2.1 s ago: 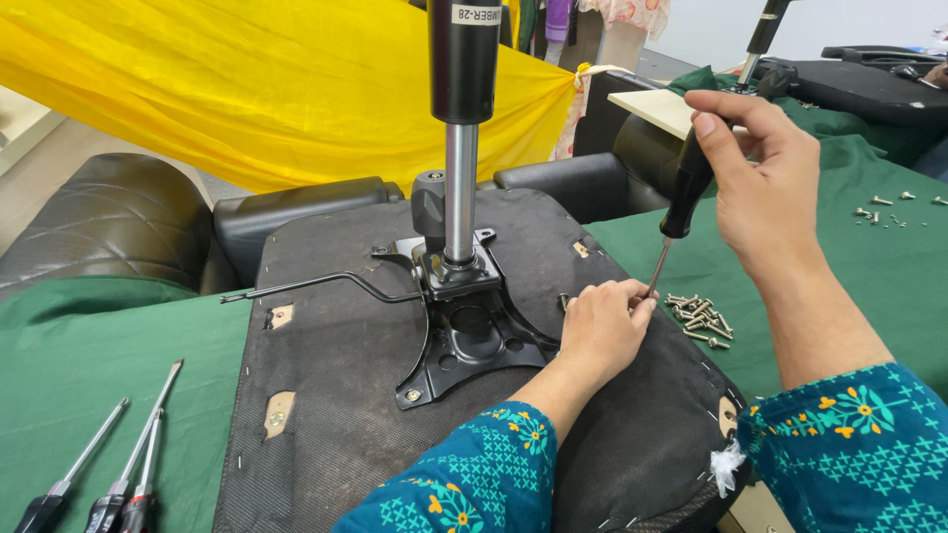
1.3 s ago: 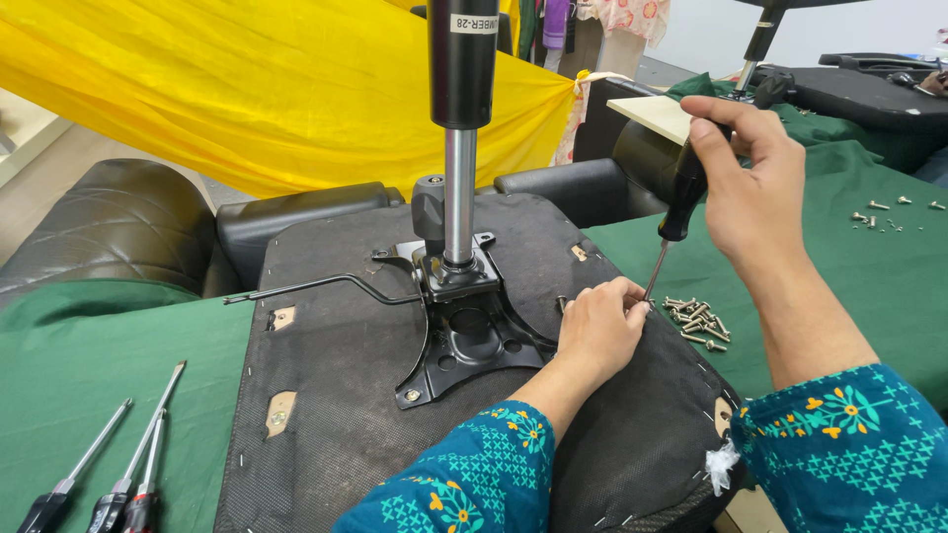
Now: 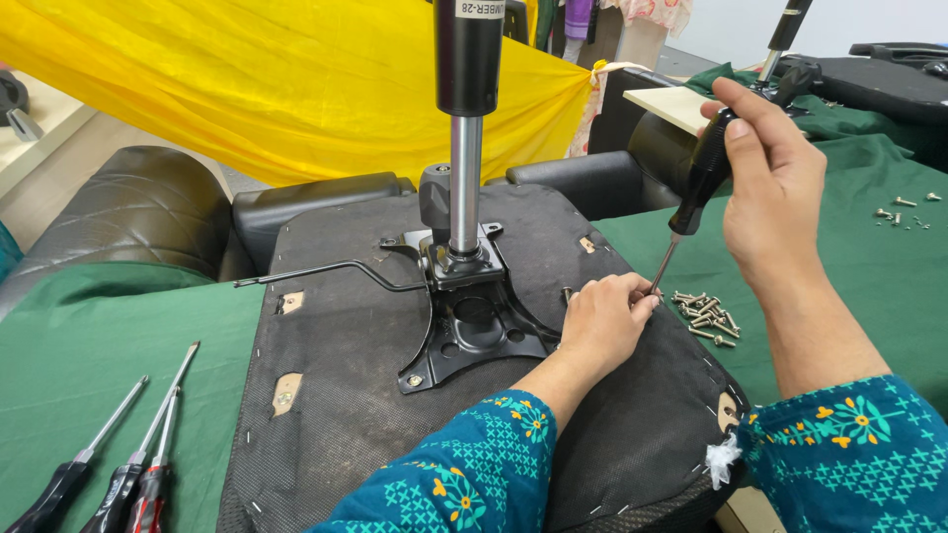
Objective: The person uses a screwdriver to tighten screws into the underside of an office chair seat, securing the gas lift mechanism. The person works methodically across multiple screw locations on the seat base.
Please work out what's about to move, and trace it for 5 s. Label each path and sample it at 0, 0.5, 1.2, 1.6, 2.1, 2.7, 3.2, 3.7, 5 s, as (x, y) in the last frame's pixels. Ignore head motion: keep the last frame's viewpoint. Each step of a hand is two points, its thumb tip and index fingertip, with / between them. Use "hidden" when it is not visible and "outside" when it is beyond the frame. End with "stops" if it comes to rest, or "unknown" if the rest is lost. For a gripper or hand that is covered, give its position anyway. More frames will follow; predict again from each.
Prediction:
right hand: (737, 125)/(722, 91) (728, 99)/(720, 84) (721, 116)/(718, 93) (753, 116)/(725, 99) (713, 114)/(710, 101) (701, 112)/(710, 109) (696, 118)/(706, 97) (717, 116)/(717, 92) (726, 124)/(722, 114)

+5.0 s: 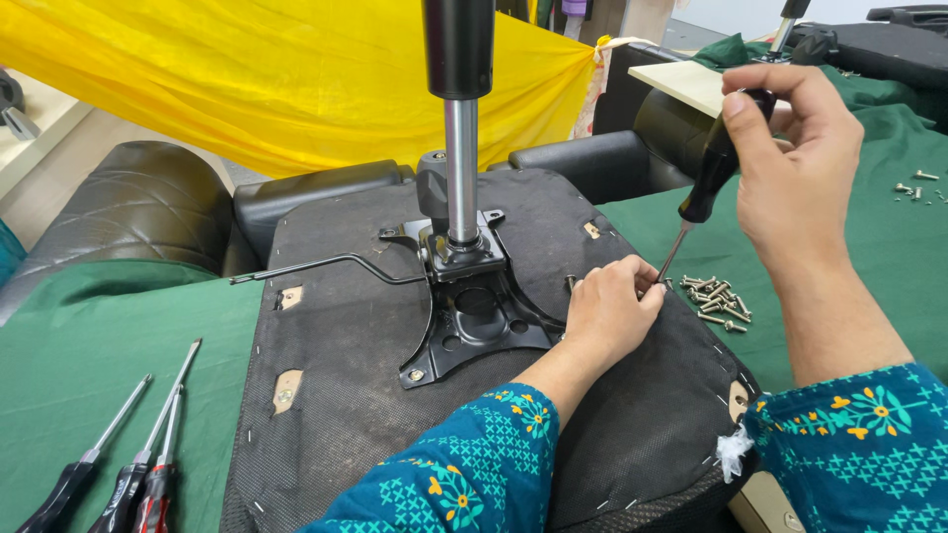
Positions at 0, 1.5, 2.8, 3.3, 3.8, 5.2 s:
right hand: (734, 99)/(729, 89) (757, 97)/(716, 86) (718, 109)/(732, 73) (735, 97)/(711, 74) (743, 107)/(715, 87) (684, 101)/(691, 77)

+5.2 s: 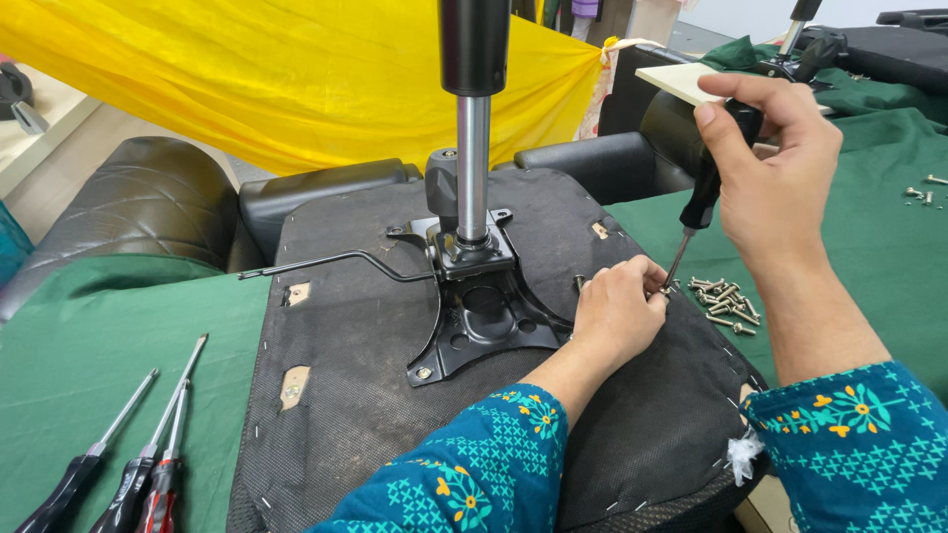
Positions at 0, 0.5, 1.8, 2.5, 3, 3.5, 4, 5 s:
right hand: (699, 100)/(705, 76) (717, 108)/(722, 82) (717, 102)/(725, 97) (758, 104)/(730, 104) (710, 119)/(729, 105) (702, 115)/(716, 100) (708, 115)/(715, 101) (709, 108)/(712, 83)

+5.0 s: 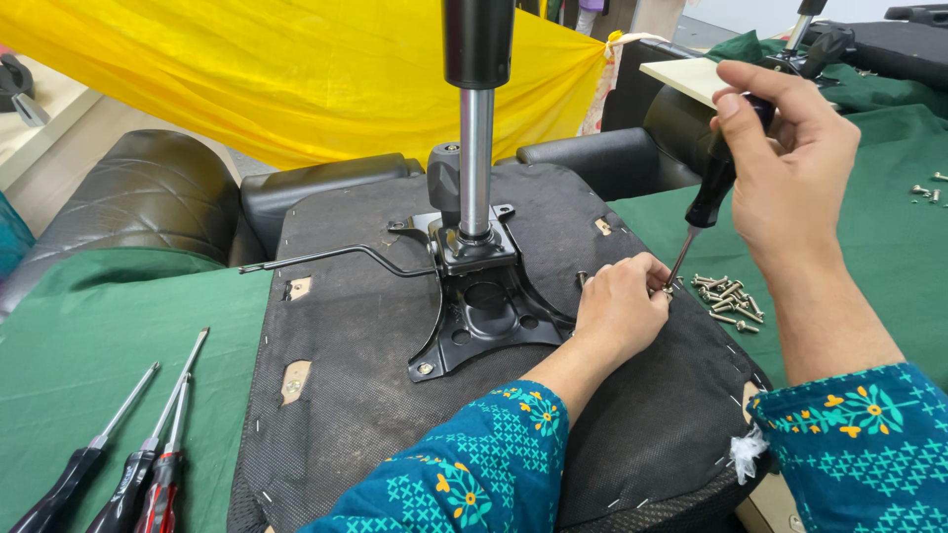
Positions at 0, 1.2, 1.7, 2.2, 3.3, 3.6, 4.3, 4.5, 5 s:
left hand: (661, 291)/(663, 281) (663, 292)/(663, 282) (662, 292)/(663, 282) (661, 292)/(663, 281) (661, 292)/(663, 281) (659, 293)/(664, 280) (694, 317)/(660, 252) (693, 315)/(658, 257) (689, 311)/(661, 266)
right hand: (719, 102)/(722, 77) (713, 111)/(724, 105) (727, 105)/(714, 88) (745, 109)/(718, 78) (746, 102)/(733, 84) (730, 113)/(728, 97) (743, 107)/(735, 76) (737, 109)/(736, 92) (739, 110)/(743, 105)

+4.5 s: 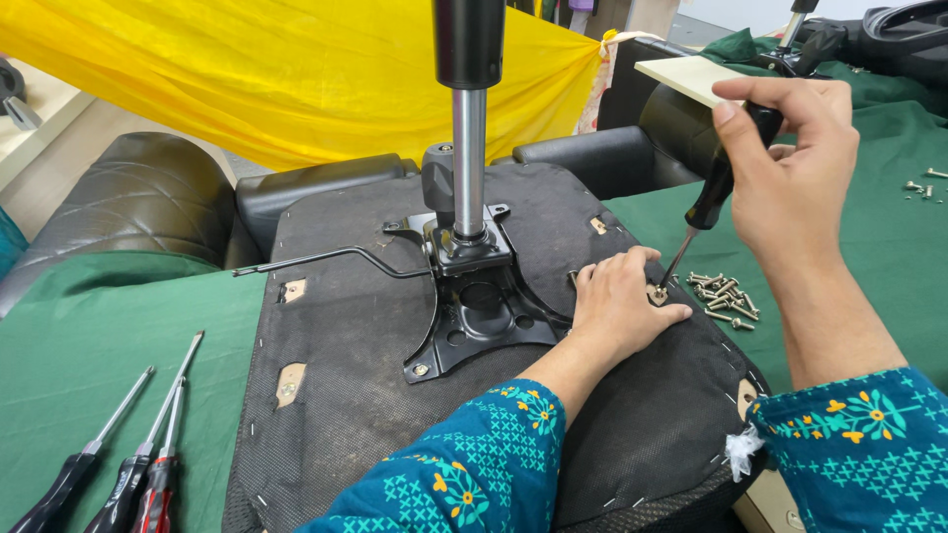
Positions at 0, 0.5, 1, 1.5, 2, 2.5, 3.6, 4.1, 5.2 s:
left hand: (687, 313)/(651, 255) (683, 309)/(655, 264) (682, 310)/(658, 269) (680, 309)/(659, 275) (680, 310)/(660, 283) (679, 308)/(660, 285) (666, 288)/(658, 280) (665, 300)/(654, 285) (662, 302)/(650, 291)
right hand: (726, 108)/(726, 91) (728, 109)/(732, 104) (727, 109)/(734, 95) (716, 104)/(730, 81) (707, 109)/(717, 93) (726, 106)/(714, 84) (732, 114)/(711, 88) (725, 113)/(718, 102) (755, 114)/(731, 91)

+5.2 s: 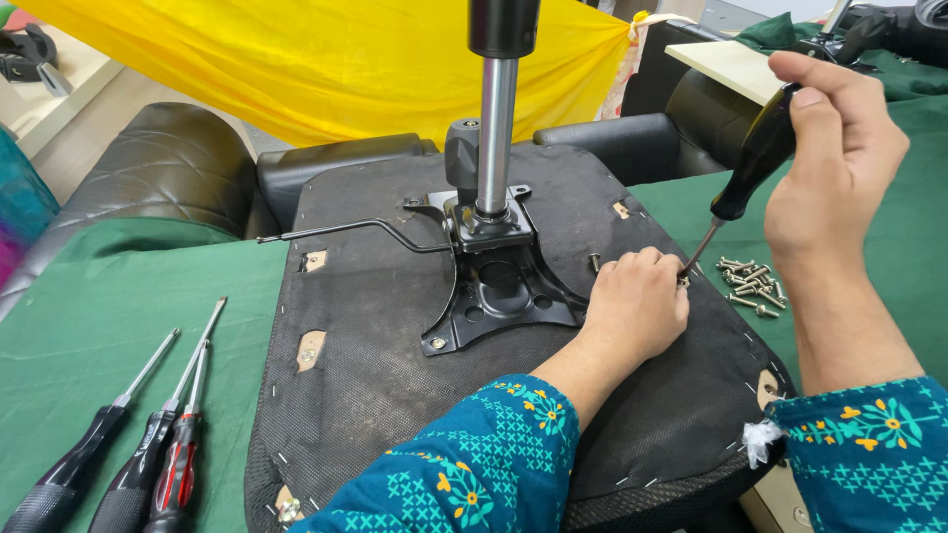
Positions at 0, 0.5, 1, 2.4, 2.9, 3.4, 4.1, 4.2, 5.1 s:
right hand: (805, 90)/(780, 65) (767, 94)/(775, 87) (766, 98)/(770, 85) (747, 100)/(768, 100) (753, 103)/(774, 102) (814, 90)/(789, 73) (763, 92)/(763, 79) (750, 99)/(759, 88) (809, 99)/(772, 63)

